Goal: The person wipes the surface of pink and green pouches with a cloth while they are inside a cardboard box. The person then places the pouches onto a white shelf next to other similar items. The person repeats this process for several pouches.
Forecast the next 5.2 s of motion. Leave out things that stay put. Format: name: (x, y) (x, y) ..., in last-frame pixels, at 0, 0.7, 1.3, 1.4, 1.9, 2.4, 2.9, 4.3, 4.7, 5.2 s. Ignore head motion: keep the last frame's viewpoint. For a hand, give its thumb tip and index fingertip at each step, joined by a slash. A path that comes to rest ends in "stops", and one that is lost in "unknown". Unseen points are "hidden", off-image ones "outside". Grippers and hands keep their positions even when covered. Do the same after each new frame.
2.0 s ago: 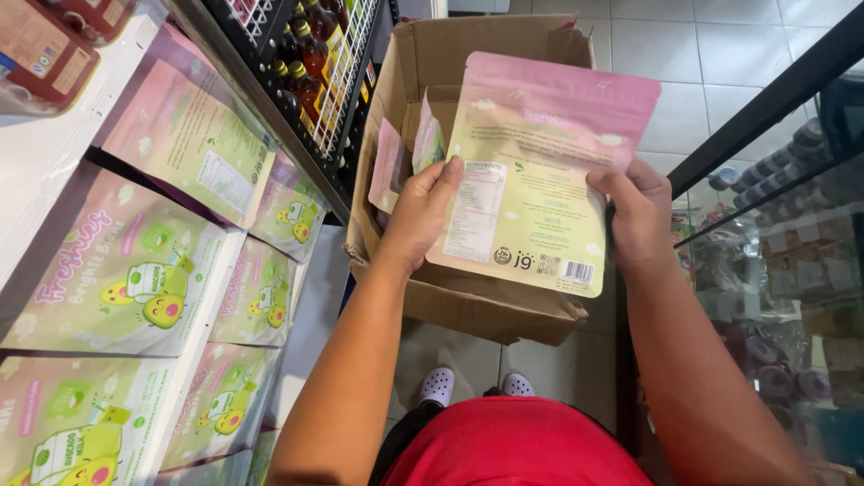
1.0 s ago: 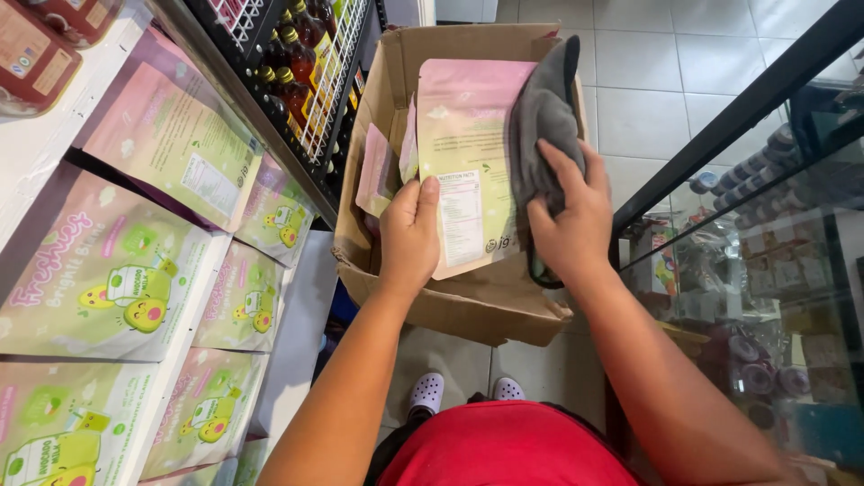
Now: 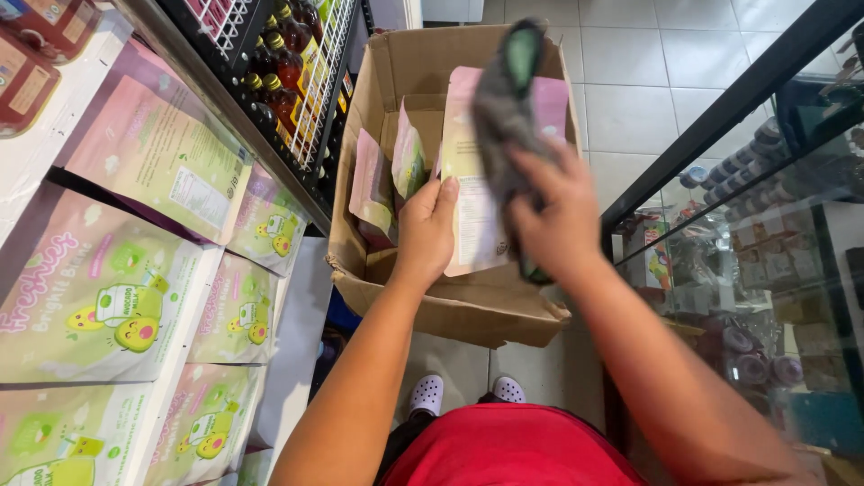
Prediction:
pink and green pouch: (489, 169) (459, 150) (456, 152) (455, 156) (524, 145) (499, 169) (498, 186) (466, 150) (469, 184) (472, 203)
gray and green cloth: (510, 135) (482, 183) (492, 195) (516, 199) (488, 200) (552, 183) (569, 147) (479, 200) (504, 203) (520, 207)
left hand: (450, 181)/(459, 192) (423, 173)/(445, 190) (423, 170)/(440, 194) (417, 170)/(437, 185) (459, 178)/(475, 175) (456, 180)/(467, 205) (453, 196)/(465, 215) (444, 194)/(440, 211) (468, 196)/(460, 201) (462, 183)/(451, 200)
right hand: (523, 198)/(515, 149) (493, 247)/(481, 197) (496, 259)/(541, 156) (521, 248)/(568, 143) (483, 243)/(504, 151) (523, 209)/(604, 139) (546, 161)/(612, 92) (441, 267)/(499, 159) (492, 219)/(520, 149) (503, 232)/(526, 153)

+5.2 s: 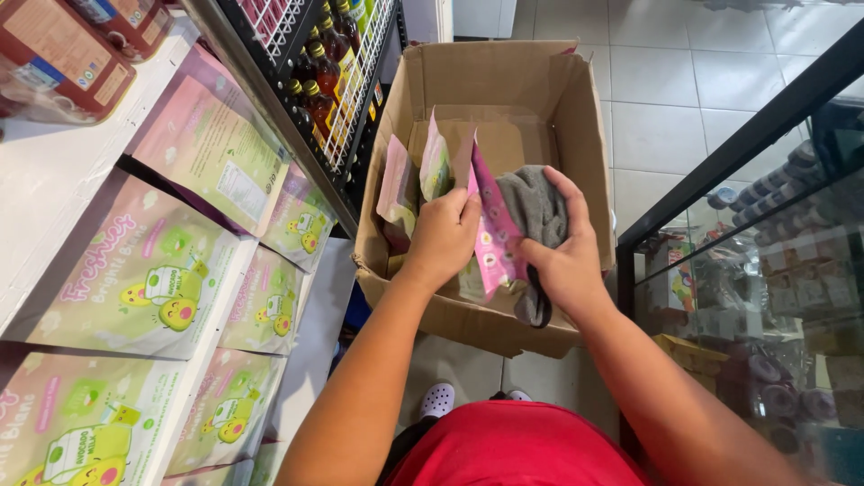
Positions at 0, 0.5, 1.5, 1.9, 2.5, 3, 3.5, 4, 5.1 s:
pink and green pouch: (489, 216) (484, 214) (479, 213) (482, 213) (483, 218) (495, 213) (486, 217) (483, 179) (496, 226)
gray and green cloth: (535, 223) (556, 220) (546, 232) (559, 225) (540, 235) (542, 232) (550, 275) (516, 281) (529, 279)
left hand: (479, 196)/(468, 212) (475, 193)/(466, 209) (474, 199)/(466, 213) (472, 201)/(460, 220) (479, 203)/(468, 218) (494, 205)/(481, 218) (487, 216)/(476, 227) (491, 219)/(485, 226) (492, 222)/(479, 236)
right hand: (517, 245)/(543, 171) (541, 214)/(579, 161) (534, 250)/(544, 184) (570, 234)/(592, 176) (573, 222)/(559, 191) (533, 244)/(537, 233) (568, 224)/(563, 205) (512, 232)/(521, 205) (541, 200)/(542, 178)

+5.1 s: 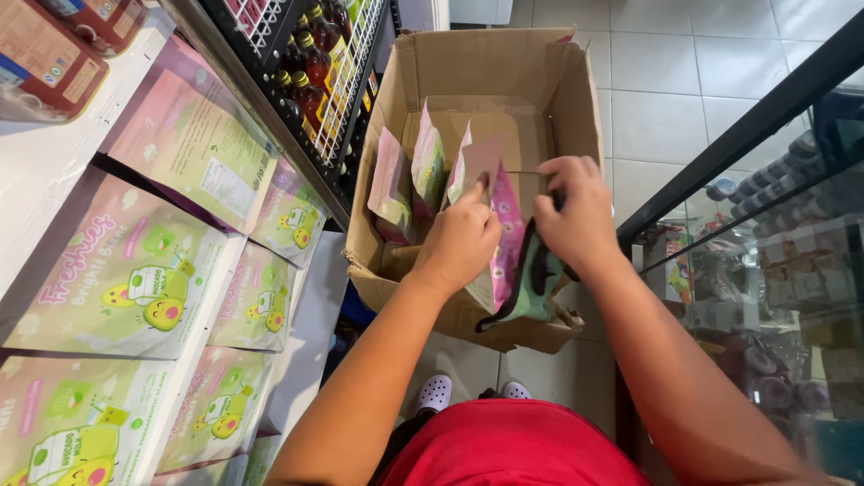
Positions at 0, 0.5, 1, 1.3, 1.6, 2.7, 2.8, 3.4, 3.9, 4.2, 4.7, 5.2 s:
pink and green pouch: (499, 223) (485, 219) (487, 220) (491, 222) (490, 223) (474, 173) (478, 174) (469, 179) (447, 186) (468, 176) (510, 187) (542, 203)
gray and green cloth: (533, 277) (540, 256) (542, 243) (548, 235) (581, 224) (529, 230) (531, 233) (520, 227) (535, 275) (563, 254) (550, 312) (546, 291)
left hand: (496, 219)/(482, 233) (481, 209)/(473, 217) (480, 211)/(472, 217) (486, 212)/(478, 221) (483, 210)/(476, 218) (478, 183)/(468, 203) (479, 182)/(467, 203) (469, 182)/(458, 203) (427, 165)/(428, 179) (407, 173)/(425, 168) (442, 189)/(465, 191) (455, 175)/(455, 190)
right hand: (546, 197)/(547, 174) (572, 226)/(570, 172) (578, 215)/(560, 201) (589, 194)/(598, 184) (645, 179)/(639, 172) (504, 274)/(527, 229) (507, 279)/(527, 236) (513, 262)/(507, 228) (526, 249)/(547, 239) (579, 205)/(583, 197) (586, 203)/(569, 184) (556, 200)/(563, 200)

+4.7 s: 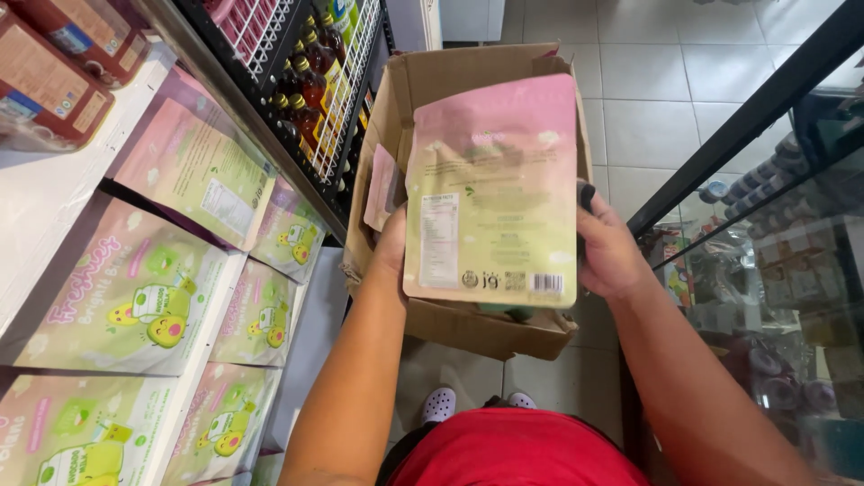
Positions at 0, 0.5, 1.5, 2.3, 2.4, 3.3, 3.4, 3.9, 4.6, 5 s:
pink and green pouch: (494, 192) (525, 205) (474, 179) (456, 165) (456, 177) (447, 183) (457, 198) (459, 180) (460, 223) (407, 268)
gray and green cloth: (540, 311) (534, 289) (507, 255) (495, 241) (491, 234) (519, 270) (520, 276) (515, 289) (518, 353) (518, 353)
left hand: (429, 198)/(453, 198) (441, 183)/(442, 198) (502, 219)/(515, 199) (482, 206)/(479, 207) (483, 225)/(492, 204) (434, 183)/(424, 198) (446, 192)/(435, 199) (420, 195)/(428, 203) (349, 248)/(352, 260) (345, 304)/(344, 312)
right hand: (567, 202)/(550, 185) (538, 201)/(545, 201) (494, 234)/(517, 173) (499, 231)/(513, 180) (492, 225)/(511, 159) (533, 243)/(533, 206) (535, 244)/(530, 214) (521, 253)/(518, 230) (534, 211)/(529, 217) (486, 251)/(476, 254)

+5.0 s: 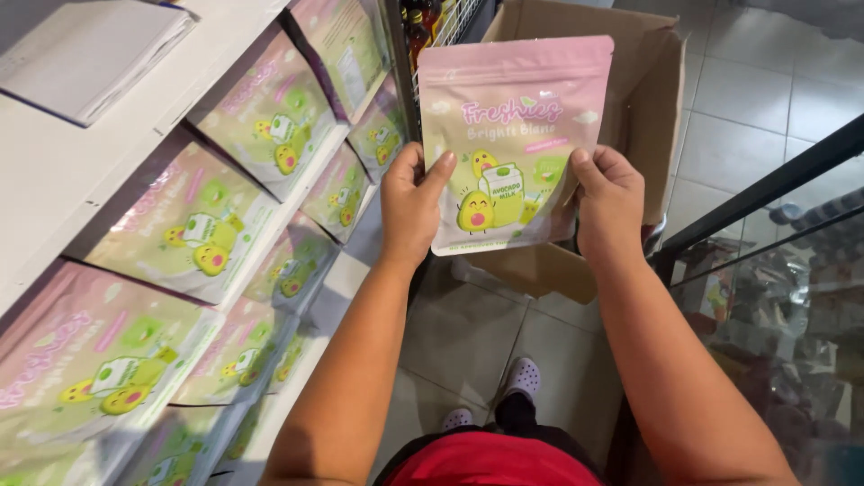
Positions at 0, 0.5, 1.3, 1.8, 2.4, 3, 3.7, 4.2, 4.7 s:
pink and green pouch: (510, 146) (460, 182) (441, 248) (342, 329) (211, 440) (188, 481) outside outside outside
left hand: (453, 159)/(448, 170) (390, 198)/(398, 210) (387, 318)/(384, 322) (292, 400)/(298, 402) outside outside outside outside outside
right hand: (580, 151)/(569, 154) (540, 164)/(535, 161) (514, 215)/(508, 217) (414, 291)/(408, 283) (301, 402)/(286, 371) (280, 453)/(260, 414) outside/(175, 470) (196, 478)/(172, 441) (174, 463)/(149, 439)

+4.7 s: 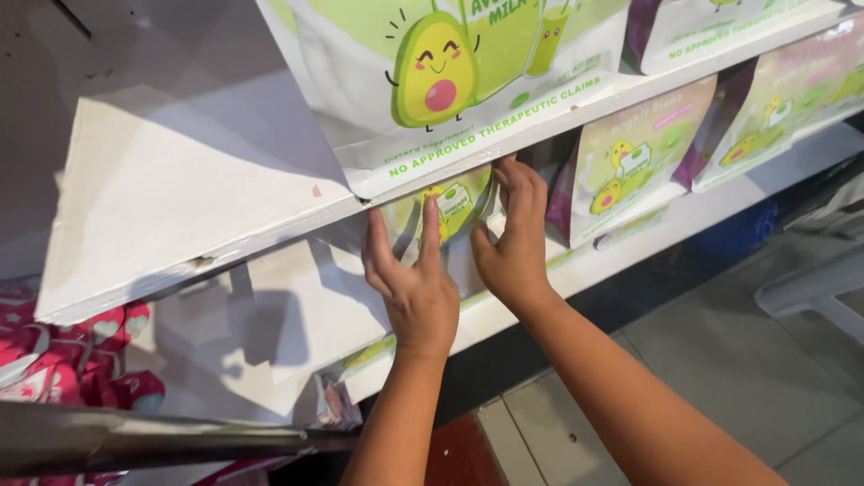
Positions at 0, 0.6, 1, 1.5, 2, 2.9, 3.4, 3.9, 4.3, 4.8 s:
pink and green pouch: (439, 205) (416, 215) (401, 205) (414, 146) (403, 149) (400, 150) (382, 143) hidden hidden hidden
left hand: (425, 260)/(434, 207) (428, 267)/(428, 215) (424, 271)/(409, 199) (419, 241)/(404, 176) (400, 215)/(389, 161) (391, 185)/(382, 150) (424, 227)/(421, 170) (569, 303)/(540, 228) (848, 343)/(847, 206) unknown
right hand: (484, 227)/(500, 160) (460, 247)/(474, 187) (442, 258)/(463, 195) (458, 240)/(460, 230) (431, 220)/(410, 173) (436, 210)/(405, 151) (445, 229)/(445, 215) (588, 303)/(563, 236) outside unknown

